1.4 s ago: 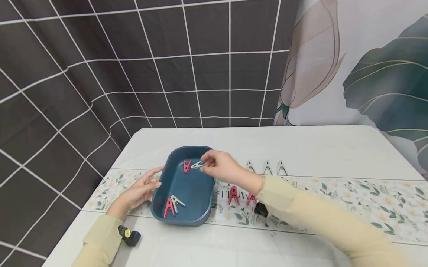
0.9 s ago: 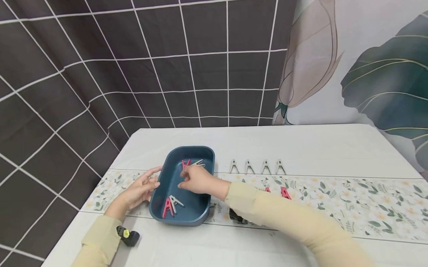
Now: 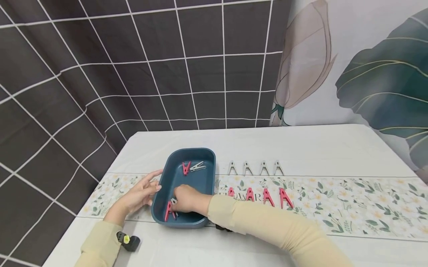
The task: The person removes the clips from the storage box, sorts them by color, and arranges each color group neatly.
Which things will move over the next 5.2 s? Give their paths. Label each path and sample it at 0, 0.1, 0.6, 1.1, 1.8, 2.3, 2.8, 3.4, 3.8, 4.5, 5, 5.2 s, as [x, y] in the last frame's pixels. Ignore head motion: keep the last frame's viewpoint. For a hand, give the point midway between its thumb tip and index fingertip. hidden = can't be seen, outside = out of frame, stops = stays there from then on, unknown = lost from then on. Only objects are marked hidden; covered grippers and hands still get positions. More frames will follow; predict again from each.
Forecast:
white clothespin: [173, 201] [173, 201] [172, 205] [172, 202] [168, 191] [175, 191] [195, 186] [231, 172] [250, 166] [281, 164] [294, 164] [294, 165]
right hand: [177, 208] [176, 209] [174, 210] [174, 205] [169, 192] [175, 192] [197, 186] [235, 171] [255, 166] [287, 160] [298, 159] [298, 159]

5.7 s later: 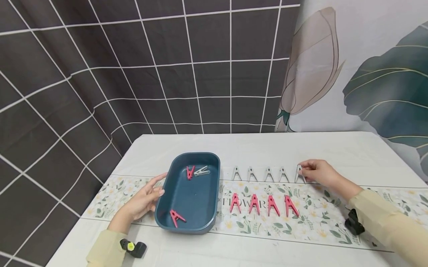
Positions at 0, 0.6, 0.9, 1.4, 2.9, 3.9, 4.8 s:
right hand: [303, 169] [302, 170] [303, 163] [284, 156] [177, 203] [178, 222] [181, 219]

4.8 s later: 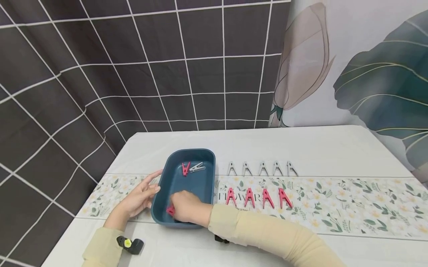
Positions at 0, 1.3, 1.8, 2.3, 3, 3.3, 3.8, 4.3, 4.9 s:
red clothespin: [171, 211] [193, 200] [226, 189] [253, 183] [285, 187] [295, 191] [304, 196] stops
right hand: [178, 216] [197, 205] [228, 192] [257, 187] [292, 189] [300, 192] [308, 197] [308, 197] [307, 193]

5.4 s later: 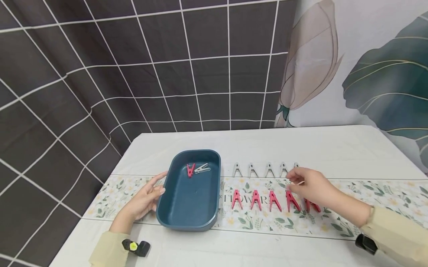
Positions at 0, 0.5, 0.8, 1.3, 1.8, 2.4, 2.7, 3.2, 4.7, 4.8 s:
right hand: [290, 185] [254, 178] [238, 174] [214, 170] [203, 170] [198, 167] [200, 168] [202, 170] [197, 167] [196, 166]

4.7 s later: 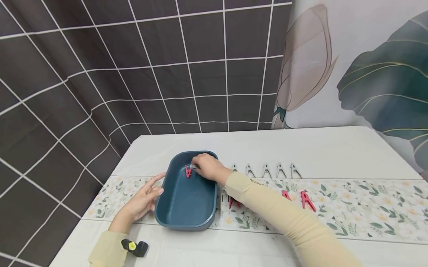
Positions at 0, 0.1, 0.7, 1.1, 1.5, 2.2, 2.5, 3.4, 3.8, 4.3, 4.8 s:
white clothespin: [193, 166] [193, 166] [191, 163] [199, 163] [211, 164] [242, 160] [256, 160] [292, 163] [304, 163] [308, 168] [307, 169]
right hand: [195, 168] [194, 167] [192, 163] [200, 162] [213, 162] [247, 158] [261, 157] [297, 158] [308, 159] [314, 163] [312, 165]

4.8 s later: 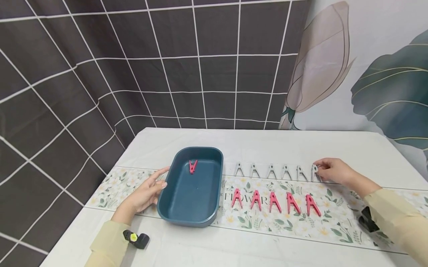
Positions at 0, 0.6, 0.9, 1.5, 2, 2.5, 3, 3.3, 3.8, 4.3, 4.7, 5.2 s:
red clothespin: [193, 167] [193, 167] [193, 167] [193, 167] [193, 167] [193, 167] [193, 167] [193, 167] hidden hidden hidden [192, 176]

